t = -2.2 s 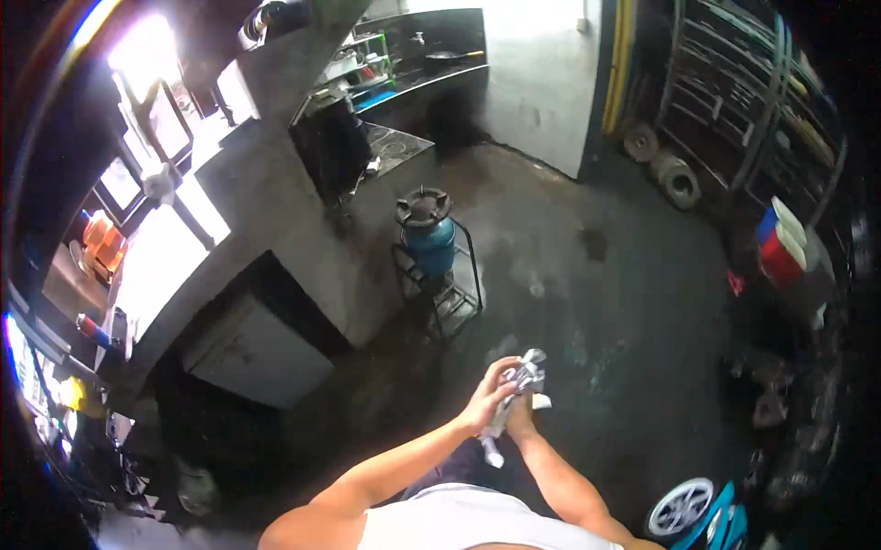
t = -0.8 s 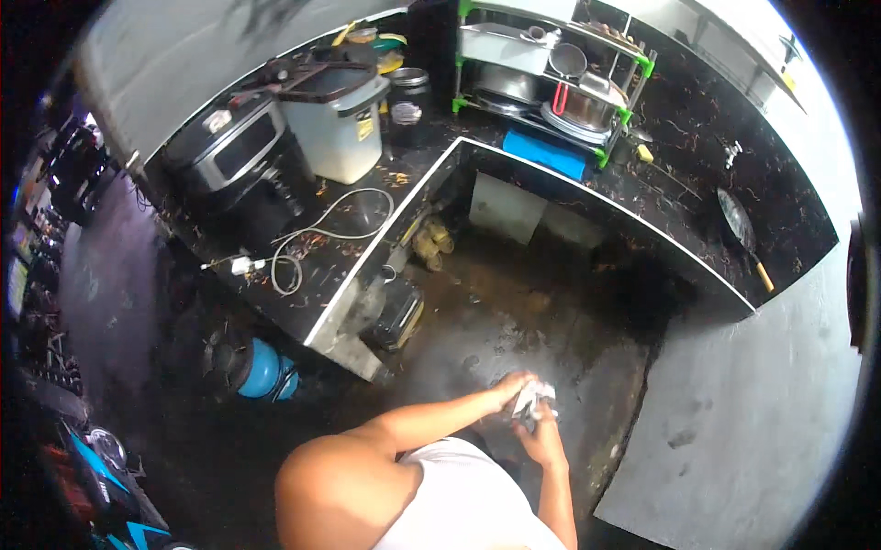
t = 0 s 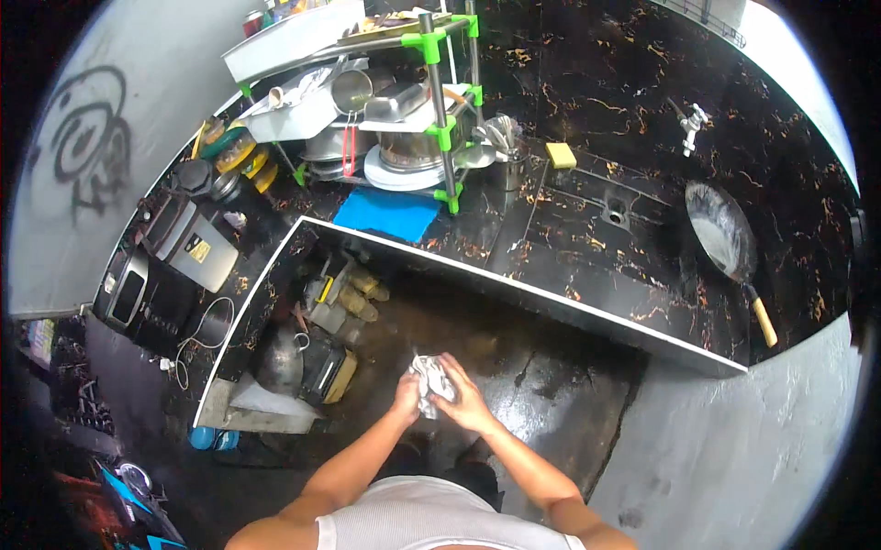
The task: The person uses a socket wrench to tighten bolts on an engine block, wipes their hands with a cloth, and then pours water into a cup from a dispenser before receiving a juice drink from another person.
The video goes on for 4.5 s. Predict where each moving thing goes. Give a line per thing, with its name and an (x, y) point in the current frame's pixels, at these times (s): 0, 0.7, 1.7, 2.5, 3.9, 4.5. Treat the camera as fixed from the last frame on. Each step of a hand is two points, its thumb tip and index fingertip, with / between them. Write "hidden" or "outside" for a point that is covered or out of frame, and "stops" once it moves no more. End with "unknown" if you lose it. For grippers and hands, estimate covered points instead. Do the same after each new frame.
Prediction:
white cloth rag: (432, 381) (400, 332) (367, 360) (446, 378) (261, 405) (310, 395)
left hand: (428, 373)/(433, 362) (396, 316)/(405, 310) (363, 341)/(381, 343) (446, 364)/(446, 357) (275, 425)/(291, 408) (294, 425)/(302, 407)
right hand: (428, 402)/(436, 358) (425, 376)/(418, 350) (368, 380)/(367, 369) (439, 402)/(433, 394) (263, 434)/(263, 394) (299, 426)/(298, 397)

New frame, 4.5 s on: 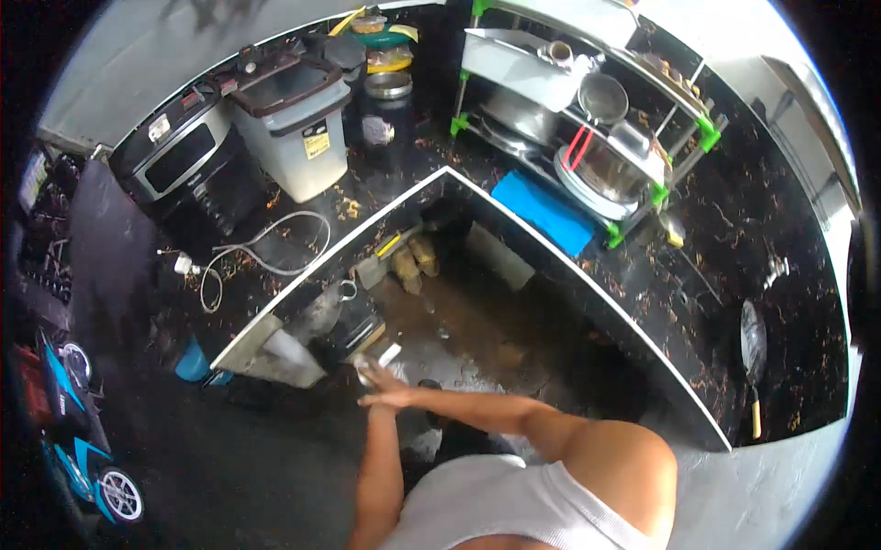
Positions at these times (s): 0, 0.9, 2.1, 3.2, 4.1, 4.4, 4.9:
white cloth rag: (373, 366) (198, 501) (86, 304) (102, 165) (133, 112) (144, 91) (169, 65)
left hand: (338, 394)/(348, 373) (212, 496)/(211, 482) (82, 307)/(85, 302) (89, 168)/(94, 167) (127, 110)/(130, 109) (143, 86)/(147, 85) (166, 64)/(172, 61)
right hand: (359, 401)/(358, 364) (206, 526)/(177, 497) (86, 306)/(89, 302) (106, 155)/(104, 160) (138, 110)/(140, 113) (145, 95)/(147, 97) (168, 68)/(172, 69)

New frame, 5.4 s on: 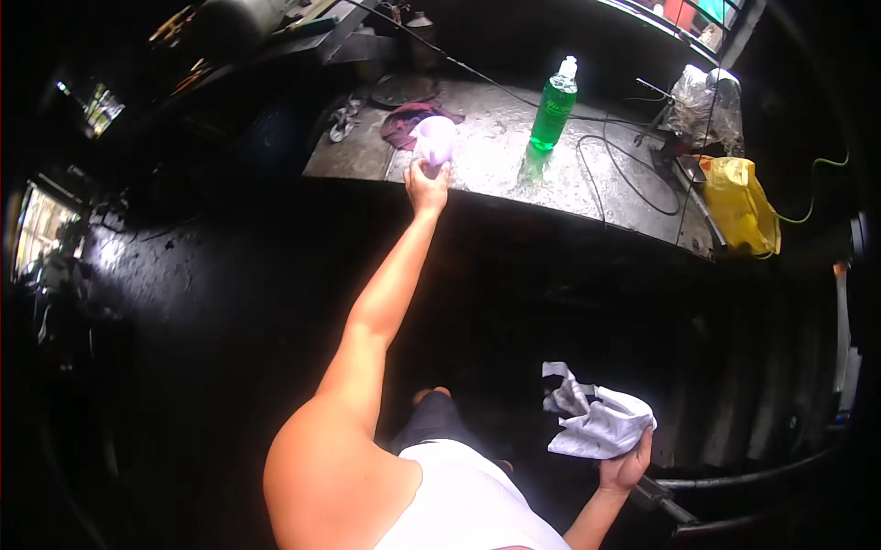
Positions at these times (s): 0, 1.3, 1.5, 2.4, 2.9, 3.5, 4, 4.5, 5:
white cloth rag: (600, 421) (717, 424) (697, 444) hidden hidden (799, 481) (802, 476) hidden (810, 464)
lilac plastic mug: (436, 139) (765, 480) (778, 435) (832, 256) hidden hidden hidden hidden hidden
left hand: (445, 164)/(423, 158) (723, 446)/(711, 438) (749, 401)/(734, 391) (831, 252)/(831, 245) unknown
right hand: (652, 424)/(638, 403) (721, 454)/(714, 427) (725, 439)/(722, 425) unknown

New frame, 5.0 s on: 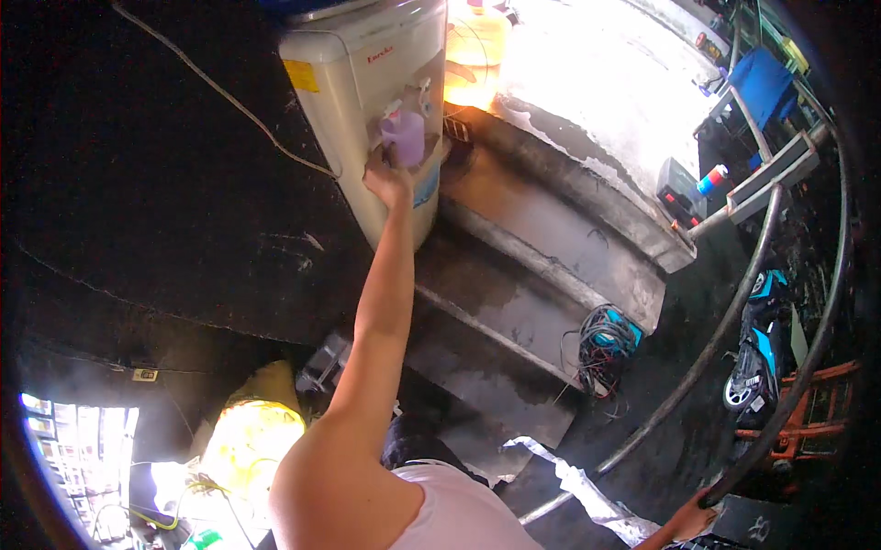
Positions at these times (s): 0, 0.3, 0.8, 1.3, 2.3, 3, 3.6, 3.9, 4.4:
lilac plastic mug: (405, 137) (404, 138) (407, 139) (404, 138) (511, 261) (533, 173) (422, 163) (410, 145) (409, 138)
left hand: (392, 143)/(383, 140) (393, 144)/(382, 140) (394, 145)/(384, 140) (388, 146)/(382, 141) (504, 259)/(498, 258) (527, 159)/(515, 164) (417, 173)/(406, 174) (410, 154)/(398, 156) (406, 149)/(395, 148)
right hand: (711, 484)/(709, 505) (711, 485)/(709, 505) (709, 485)/(706, 507) (709, 484)/(710, 504) (702, 497)/(697, 522) (701, 493)/(698, 518) (708, 488)/(707, 511) stops

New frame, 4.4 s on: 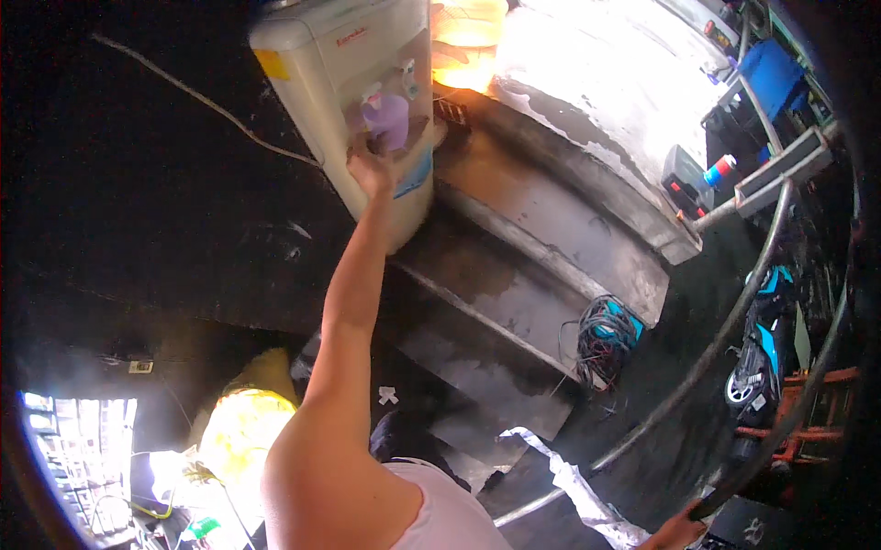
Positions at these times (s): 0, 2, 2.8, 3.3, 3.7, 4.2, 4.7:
white cloth rag: (592, 506) outside outside outside outside outside outside
lilac plastic mug: (387, 120) outside outside outside outside outside outside
left hand: (384, 132)/(373, 131) outside outside outside outside outside outside
right hand: (697, 500)/(702, 518) outside outside outside outside outside outside

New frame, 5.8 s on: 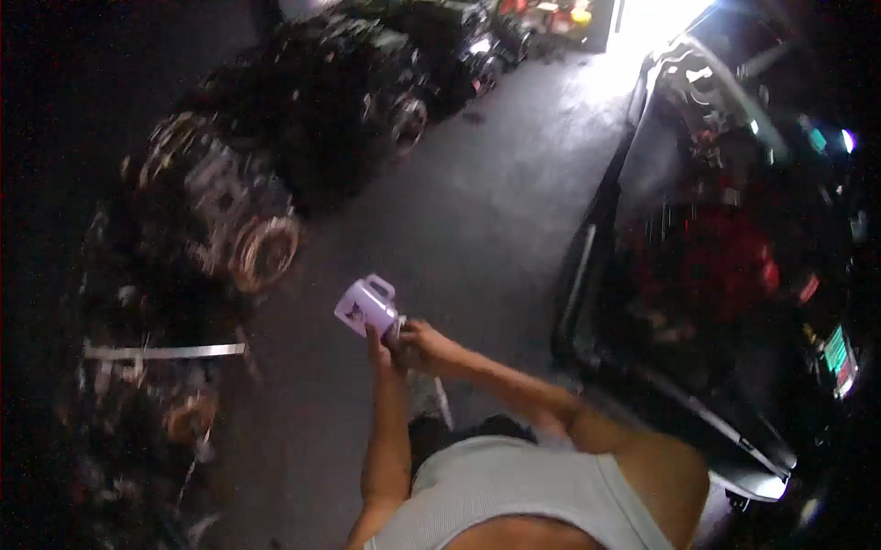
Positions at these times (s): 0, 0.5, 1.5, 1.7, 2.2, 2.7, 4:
white cloth rag: (420, 371) (477, 135) (477, 40) (459, 64) (515, 46) (536, 40) (523, 1)
lilac plastic mug: (366, 307) (485, 96) (566, 130) (577, 85) (589, 51) (596, 31) outside
left hand: (362, 318)/(389, 303) (484, 105)/(480, 100) (472, 34)/(469, 36) (462, 65)/(457, 68) (519, 44)/(511, 46) (540, 40)/(538, 43) outside
right hand: (404, 347)/(400, 334) (504, 94)/(501, 95) (576, 123)/(580, 128) (581, 83)/(585, 87) (590, 90)/(593, 95) (599, 29)/(601, 32) outside

